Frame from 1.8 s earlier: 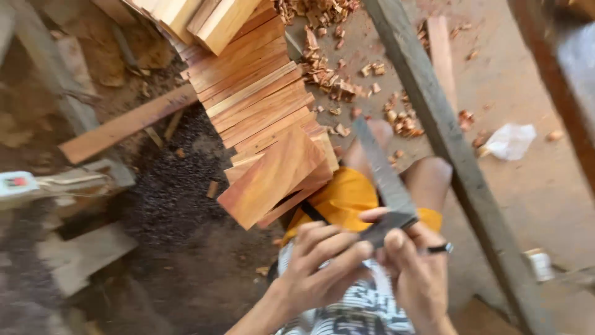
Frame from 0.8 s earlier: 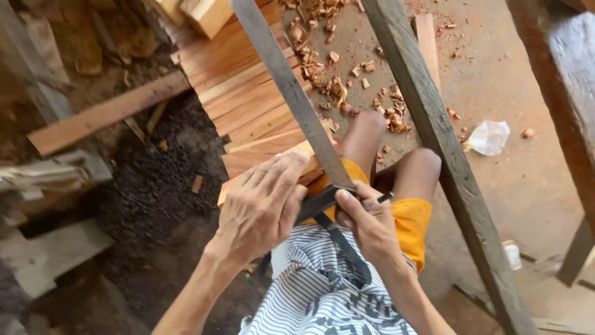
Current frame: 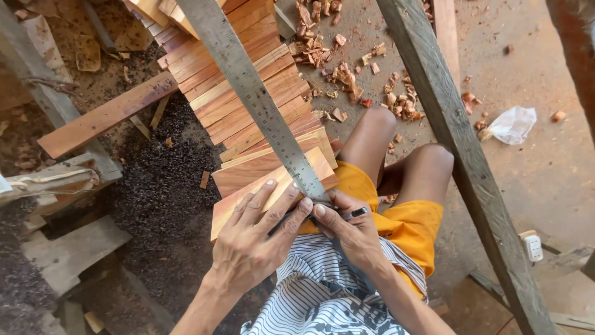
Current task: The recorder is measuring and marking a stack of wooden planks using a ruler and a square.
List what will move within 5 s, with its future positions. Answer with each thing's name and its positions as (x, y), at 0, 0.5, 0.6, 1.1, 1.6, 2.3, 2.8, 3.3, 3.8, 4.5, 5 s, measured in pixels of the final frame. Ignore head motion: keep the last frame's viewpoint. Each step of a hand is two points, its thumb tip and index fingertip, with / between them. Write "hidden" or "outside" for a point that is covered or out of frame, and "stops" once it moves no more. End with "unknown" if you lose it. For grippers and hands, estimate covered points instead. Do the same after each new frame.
try square with black handle: (279, 135) (279, 129) (279, 130) (278, 134) (279, 136) (317, 154) (293, 145) (294, 142) (293, 134) (293, 132) (317, 127)
pen with black cap: (356, 213) (355, 212) (355, 212) (379, 216) (371, 223) (366, 216) (336, 199) (334, 195) (389, 190) (355, 195) (332, 170)
short reddish-brown wooden plank: (271, 191) (275, 191) (275, 191) (275, 189) (280, 185) (298, 182) (290, 186) (290, 180) (283, 178) (284, 181) (264, 164)
left hand: (292, 222)/(306, 201) (294, 222)/(308, 199) (294, 222)/(308, 199) (293, 220)/(305, 199) (295, 217)/(306, 195) (284, 181)/(270, 137) (293, 212)/(308, 180) (290, 208)/(305, 178) (287, 205)/(305, 178) (288, 202)/(302, 174) (234, 189)/(236, 140)
right hand: (320, 207)/(310, 204) (321, 205)/(309, 200) (320, 204)/(309, 199) (356, 195)/(337, 188) (368, 210)/(358, 197) (341, 208)/(333, 209) (311, 193)/(302, 194) (313, 188)/(305, 195) (394, 174)/(366, 170) (341, 186)/(337, 183) (325, 171)/(319, 179)

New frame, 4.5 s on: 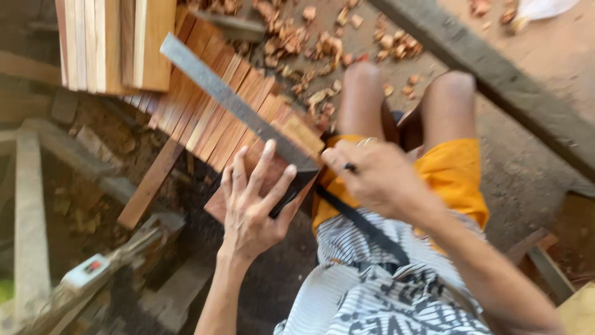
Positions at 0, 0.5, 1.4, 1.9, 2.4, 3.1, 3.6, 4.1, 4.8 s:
try square with black handle: (270, 138) (289, 123) (386, 123) (399, 109) (414, 115) (280, 170) (276, 168) (273, 167) (269, 164)
pen with black cap: (348, 167) (324, 154) (398, 153) (424, 146) (443, 157) (335, 188) (330, 187) (325, 186) (365, 167)
short reddish-brown wooden plank: (263, 184) (257, 176) outside hidden hidden hidden hidden hidden hidden
short golden-orange wooden plank: (261, 175) (261, 175) (261, 175) (261, 175) (241, 168) (277, 187) (280, 183) (278, 184) (277, 187)
left hand: (295, 199)/(292, 170) (253, 206)/(231, 165) outside (312, 191)/(280, 156) (263, 176)/(244, 152) (324, 232)/(290, 187) (312, 218)/(304, 190) stops
right hand: (328, 166)/(328, 164) (316, 158)/(317, 167) (389, 139)/(389, 143) (412, 134)/(405, 133) (419, 150)/(413, 145) (319, 203)/(318, 197) (315, 199)/(311, 198) (313, 196)/(309, 200) (356, 147)/(339, 152)

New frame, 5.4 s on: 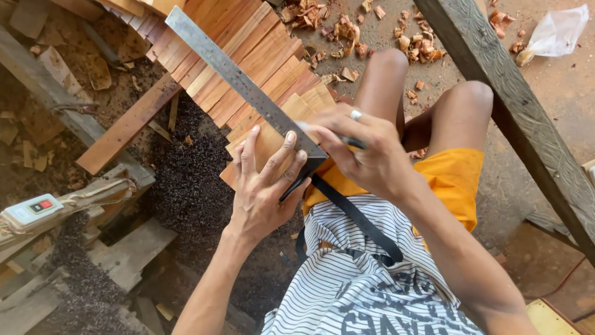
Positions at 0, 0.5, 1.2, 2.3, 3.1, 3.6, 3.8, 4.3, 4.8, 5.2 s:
try square with black handle: (272, 114) (281, 112) (426, 162) (290, 123) (288, 120) (293, 121) (291, 121) (361, 93) (356, 114) (315, 134)
pen with black cap: (333, 136) (343, 156) (418, 203) (347, 126) (327, 124) (330, 125) (377, 152) (422, 178) (420, 186) (382, 197)
short golden-orange wooden plank: (271, 147) (275, 149) (284, 139) (272, 138) (271, 137) (276, 140) (275, 138) (282, 135) (285, 142) (275, 141)
left hand: (306, 182)/(303, 155) (311, 184)/(306, 151) (279, 152)/(276, 127) (273, 137)/(252, 122) (273, 137)/(253, 118) (273, 135)/(255, 120) (268, 131)/(251, 119) (306, 164)/(266, 123) (277, 168)/(274, 156) (273, 153)/(263, 149)
right hand: (321, 135)/(316, 129) (319, 162)/(313, 162) (398, 192)/(397, 162) (343, 121)/(346, 114) (314, 123)/(313, 113) (316, 127)/(312, 114) (356, 149)/(355, 140) (383, 154)/(379, 161) (384, 166)/(380, 176) (348, 178)/(347, 189)

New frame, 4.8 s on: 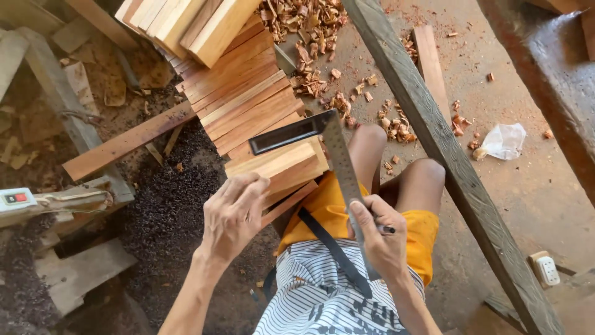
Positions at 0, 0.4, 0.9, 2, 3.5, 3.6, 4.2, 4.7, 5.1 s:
try square with black handle: (339, 158) (302, 169) (303, 175) (307, 175) (309, 178) (308, 180) (391, 232) (427, 218) (395, 214)
pen with black cap: (384, 228) (351, 233) (366, 234) (368, 233) (338, 165) (334, 168) (416, 278) (434, 257) (413, 252)
short golden-orange wooden plank: (276, 170) (270, 167) (278, 166) (281, 164) (281, 170) (279, 171) (268, 169) (249, 166) (257, 172)
left hand: (264, 192)/(264, 180) (265, 176)/(258, 171) (276, 181)/(272, 153) (278, 179)/(274, 153) (277, 177)/(275, 152) (278, 177)/(276, 152) (342, 260)/(354, 247) (239, 169)/(214, 143) (284, 236)/(298, 244)
right hand: (357, 205)/(352, 214) (324, 211)/(322, 222) (334, 218)/(329, 227) (337, 215)/(331, 223) (321, 148)/(322, 147) (315, 153)/(318, 149) (393, 242)/(351, 218) (415, 238)/(409, 235) (376, 239)/(375, 234)

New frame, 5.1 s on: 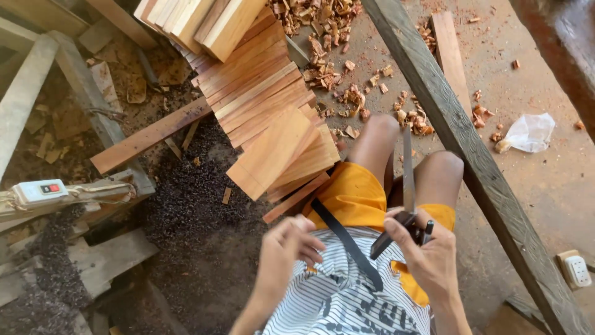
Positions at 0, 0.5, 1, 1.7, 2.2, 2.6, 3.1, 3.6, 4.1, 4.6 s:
try square with black handle: (409, 195) (279, 134) (282, 145) (282, 143) (280, 142) (276, 139) (276, 131) (262, 123) (360, 127) (327, 140)
pen with black cap: (427, 233) (342, 142) (349, 154) (315, 146) (314, 146) (316, 148) (310, 140) (326, 142) (367, 177) (355, 185)
short golden-orange wooden plank: (273, 153) (273, 153) (278, 165) (270, 156) (267, 154) (263, 150) (257, 146) (251, 147) (267, 156) (269, 169)
left hand: (298, 217)/(312, 225) (239, 149)/(236, 131) (259, 154)/(249, 137) (267, 159)/(255, 138) (267, 161)/(254, 136) (256, 154)/(249, 136) (247, 149)/(248, 131) (227, 149)/(227, 133) (280, 182)/(248, 147) (283, 195)/(280, 175)
right hand: (390, 220)/(388, 216) (322, 142)/(326, 128) (322, 157)/(324, 153) (308, 143)/(314, 138) (306, 146)/(308, 139) (309, 146)/(311, 140) (301, 140)/(301, 132) (316, 142)/(318, 136) (350, 179)/(356, 177) (332, 180)/(336, 174)

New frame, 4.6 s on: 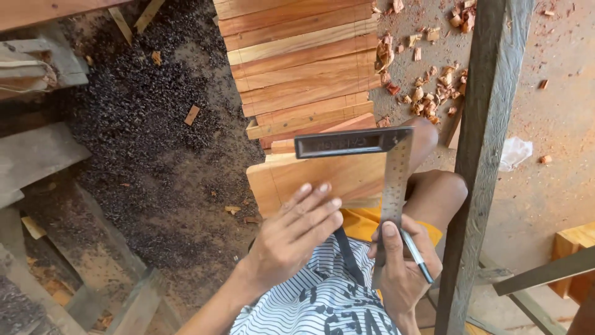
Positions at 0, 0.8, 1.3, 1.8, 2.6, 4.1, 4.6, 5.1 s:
try square with black handle: (397, 167) (353, 173) (352, 166) (355, 159) (357, 149) (355, 155) stops
pen with black cap: (415, 253) (404, 185) (405, 181) (408, 176) (406, 178) (403, 194) (400, 196) (409, 195)
short golden-orange wooden plank: (316, 184) (323, 177) (322, 176) (328, 170) (330, 169) (327, 160) stops
left hand: (327, 230)/(337, 212) (305, 156)/(312, 137) (285, 161)/(307, 137) (290, 152)/(311, 130) (321, 151)/(320, 123) (317, 158)/(320, 126) stops
right hand: (387, 229)/(390, 217) (377, 177)/(386, 177) (376, 178)/(387, 177) (379, 171)/(389, 172) (378, 180)/(388, 176) (396, 186)/(398, 171) (388, 181)/(390, 173) (390, 175)/(390, 168)

